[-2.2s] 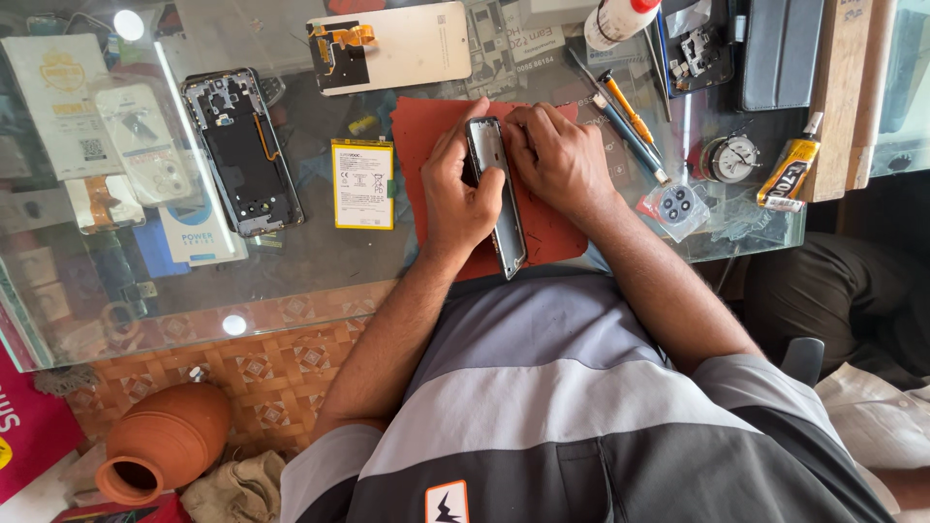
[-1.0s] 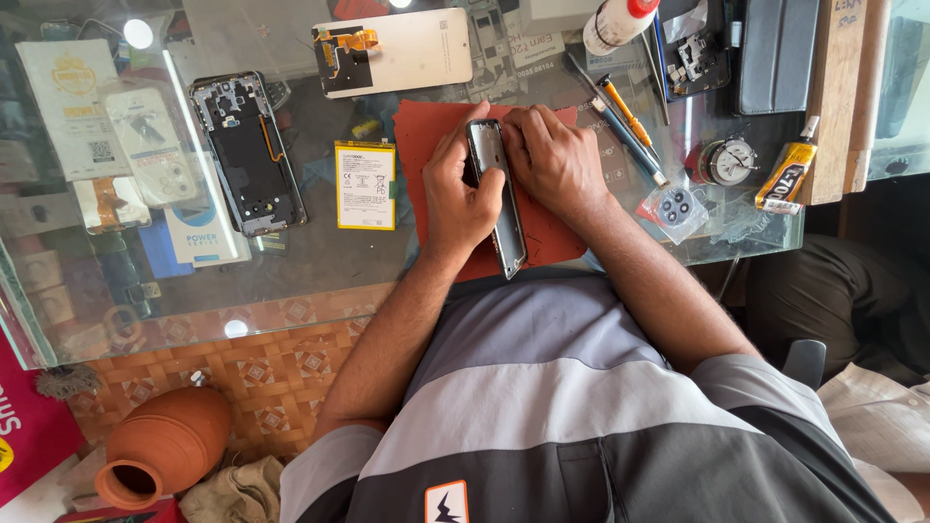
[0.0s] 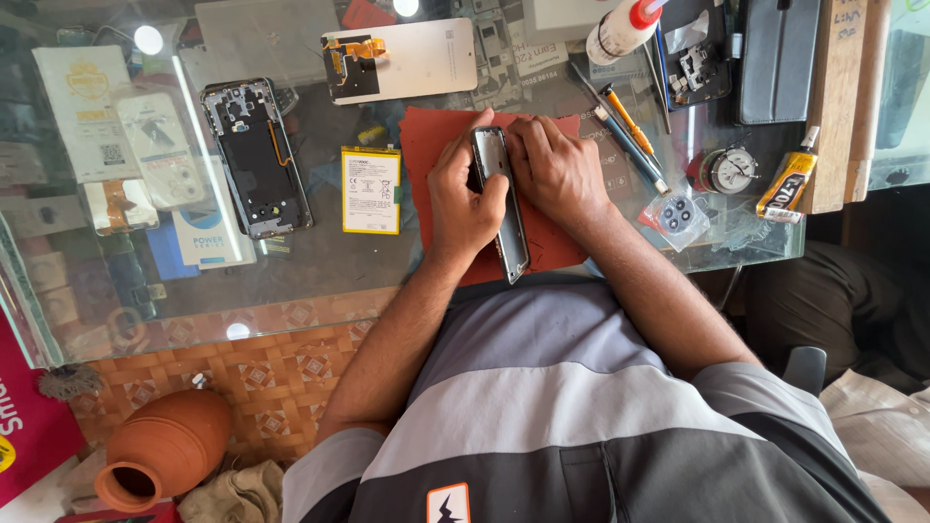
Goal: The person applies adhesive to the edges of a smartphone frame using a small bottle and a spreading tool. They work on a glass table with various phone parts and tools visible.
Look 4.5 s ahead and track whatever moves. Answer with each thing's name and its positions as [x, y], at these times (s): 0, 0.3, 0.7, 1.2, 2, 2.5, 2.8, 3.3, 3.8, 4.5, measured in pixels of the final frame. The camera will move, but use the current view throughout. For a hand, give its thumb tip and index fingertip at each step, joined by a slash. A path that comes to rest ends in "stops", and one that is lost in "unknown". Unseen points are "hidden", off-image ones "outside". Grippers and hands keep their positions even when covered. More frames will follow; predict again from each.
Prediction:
smartphone frame: [501, 203] [501, 203] [499, 202] [499, 201] [499, 202] [498, 204] [498, 203] [498, 200] [488, 184] [490, 187]
small metal blade: hidden hidden [515, 173] [526, 240] hidden hidden hidden [532, 262] [542, 222] hidden
left hand: [489, 173]/[487, 114] [488, 174]/[487, 113] [491, 170]/[484, 114] [490, 169]/[483, 113] [489, 172]/[484, 113] [489, 173]/[483, 116] [488, 173]/[483, 113] [488, 169]/[481, 114] [473, 171]/[452, 111] [477, 185]/[445, 127]
right hand: [511, 139]/[516, 130] [512, 155]/[520, 149] [519, 179]/[525, 172] [538, 245]/[541, 239] [518, 169]/[525, 161] [510, 131]/[515, 125] [509, 154]/[518, 147] [546, 266]/[546, 261] [553, 229]/[560, 224] [546, 230]/[550, 226]

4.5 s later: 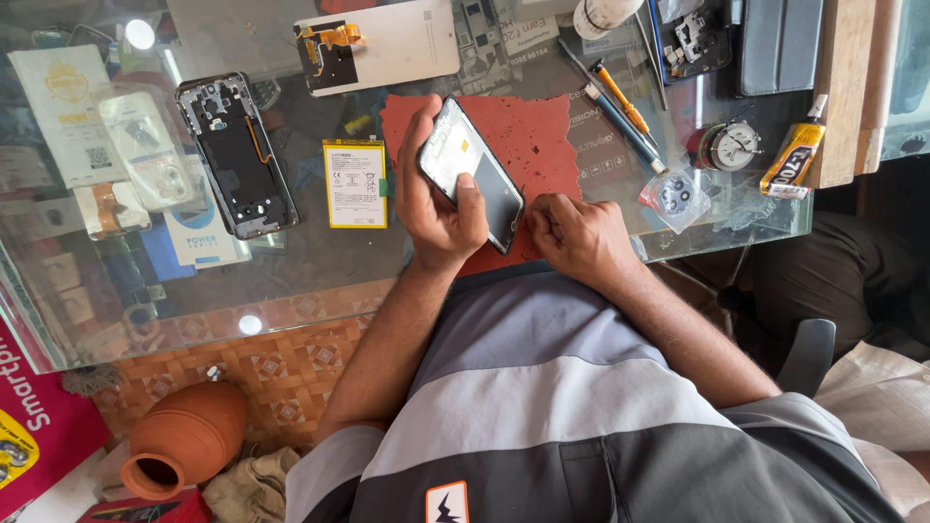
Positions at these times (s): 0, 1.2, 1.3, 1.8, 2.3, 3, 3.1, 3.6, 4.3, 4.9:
smartphone frame: [472, 176] [466, 162] [463, 155] [467, 157] [467, 160] [465, 157] [467, 159] [476, 165] [492, 179] [491, 182]
blue-handled brush: [623, 128] [623, 128] [623, 128] [623, 128] [623, 128] [623, 128] [623, 128] [623, 128] [619, 117] [577, 109]
small metal blade: hidden hidden hidden hidden hidden [522, 192] [526, 203] [567, 131] [575, 150] [575, 150]
left hand: [460, 174]/[422, 116] [449, 152]/[417, 90] [444, 140]/[415, 74] [443, 135]/[422, 76] [446, 136]/[423, 80] [444, 136]/[419, 76] [448, 143]/[422, 80] [458, 138]/[439, 90] [480, 133]/[475, 117] [482, 133]/[478, 116]
right hand: [538, 216]/[541, 212] [536, 196]/[535, 191] [528, 186]/[531, 183] [478, 115]/[483, 108] [454, 77]/[458, 71] [532, 201]/[531, 193] [535, 213]/[539, 207] [576, 159]/[569, 141] [614, 135]/[620, 116] [568, 101]/[572, 89]

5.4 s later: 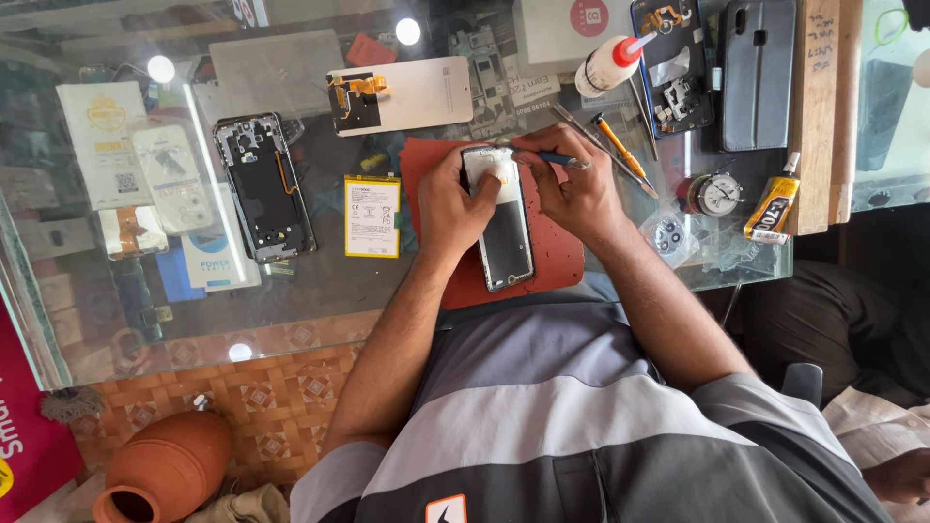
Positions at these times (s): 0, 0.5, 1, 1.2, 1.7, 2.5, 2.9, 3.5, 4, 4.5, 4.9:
blue-handled brush: [554, 157] [562, 161] [561, 171] [560, 163] [564, 244] [591, 213] [559, 209] [543, 217] hidden hidden hidden
left hand: [489, 173]/[489, 151] [488, 170]/[485, 147] [489, 168]/[487, 145] [490, 169]/[488, 147] [486, 172]/[486, 151] [483, 169]/[480, 149] [479, 164]/[476, 145] [482, 170]/[473, 130] stops
right hand: [529, 157]/[529, 146] [540, 155]/[544, 146] [542, 173]/[548, 172] [539, 161]/[546, 157] [543, 236]/[545, 229] [573, 224]/[593, 187] [551, 220]/[542, 175] [549, 235]/[526, 191] [539, 240]/[516, 189] [553, 262]/[523, 210] [561, 268]/[525, 232]

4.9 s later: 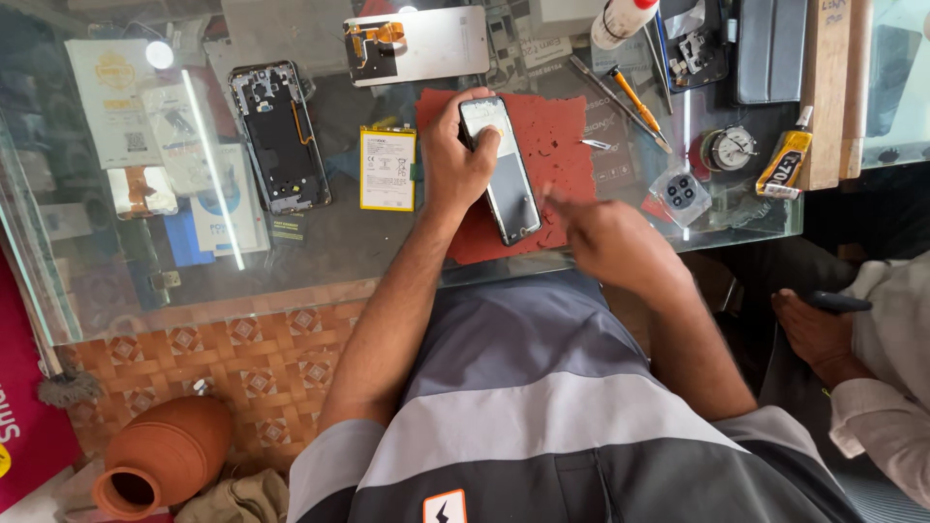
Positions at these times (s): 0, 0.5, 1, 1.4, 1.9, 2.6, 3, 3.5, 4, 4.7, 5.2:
blue-handled brush: hidden [593, 223] [583, 206] [579, 176] [587, 179] [635, 128] [673, 90] stops
white squeeze bottle with red cap: [620, 19] [620, 19] [620, 19] [620, 19] [620, 19] [620, 19] [586, 111] [564, 138] [580, 183] [599, 261] [605, 256]
right hand: [578, 229]/[541, 192] [587, 231]/[569, 208] [565, 203]/[552, 199] [561, 174]/[549, 178] [564, 173]/[554, 183] [621, 70]/[688, 3] [582, 130]/[591, 71] [554, 151]/[571, 110] [570, 198]/[585, 159] [583, 270]/[602, 237] [587, 264]/[610, 234]

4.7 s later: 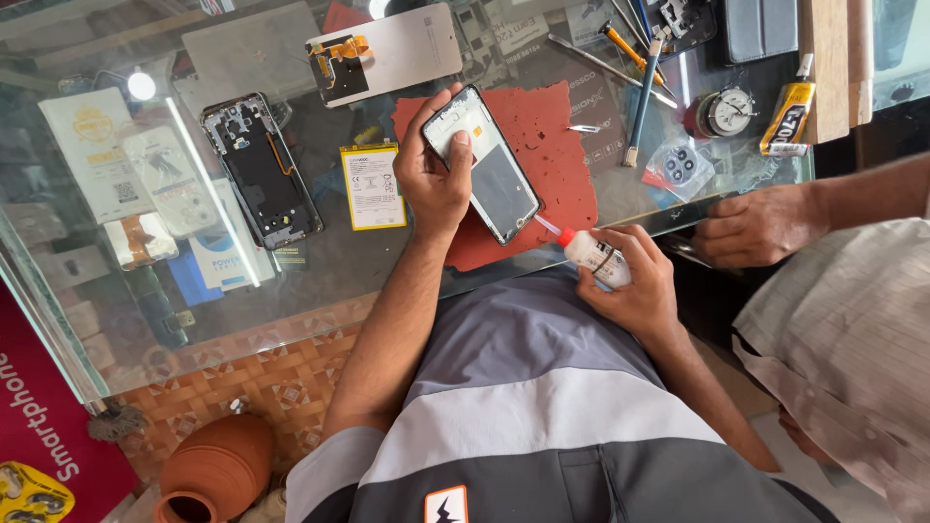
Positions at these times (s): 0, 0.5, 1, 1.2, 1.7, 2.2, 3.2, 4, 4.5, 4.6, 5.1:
smartphone frame: [482, 164] [482, 167] [487, 171] [489, 180] [489, 184] [490, 183] [488, 180] [489, 178] [496, 188] [490, 189] [480, 210]
white squeeze bottle with red cap: [596, 259] [600, 255] [643, 138] [611, 7] outside stops
small metal blade: [584, 128] [584, 128] [584, 128] [584, 128] [587, 114] [583, 114] [497, 125] [528, 208] hidden hidden hidden
left hand: [462, 134]/[446, 96] [461, 135]/[445, 97] [474, 140]/[450, 95] [478, 145]/[462, 105] [476, 144]/[468, 107] [481, 138]/[474, 103] [476, 132]/[469, 102] [474, 131]/[468, 101] [497, 170]/[473, 127] [489, 180]/[465, 136] [482, 216]/[450, 154]
right hand: [582, 268]/[597, 232] [585, 261]/[604, 228] [633, 152]/[684, 102] [601, 26]/outside [597, 144]/[592, 124] [584, 122]/[594, 115] [496, 110]/[499, 103] [533, 216]/[539, 212] [551, 234]/[551, 228] [546, 221]/[548, 215] [540, 202]/[540, 195]

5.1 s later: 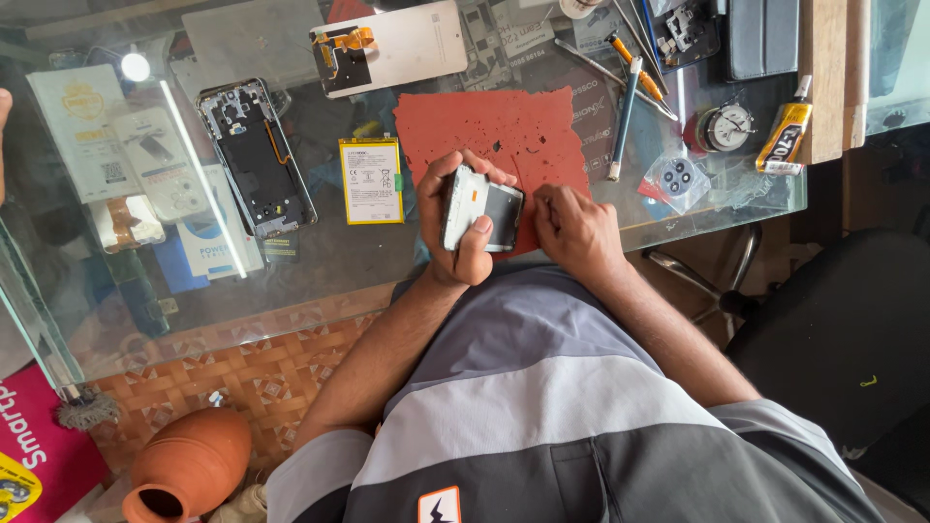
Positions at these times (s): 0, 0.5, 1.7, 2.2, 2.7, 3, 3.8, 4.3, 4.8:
smartphone frame: [482, 212] [471, 196] [458, 166] [458, 166] [461, 162] [495, 162] stops
small metal blade: hidden hidden hidden [538, 197] [539, 160] [540, 133] hidden hidden hidden
left hand: [483, 219]/[455, 155] [465, 195]/[430, 129] [444, 158]/[422, 83] [441, 155]/[421, 84] [443, 136]/[434, 79] [491, 112]/[493, 78] [491, 106]/[488, 88] stops
right hand: [539, 206]/[540, 200] [537, 208]/[543, 204] [538, 207]/[543, 204] [539, 203]/[549, 199] [543, 203]/[551, 195] [550, 137]/[554, 130] [536, 109]/[521, 95] [524, 90]/[525, 84] [524, 91]/[521, 81]

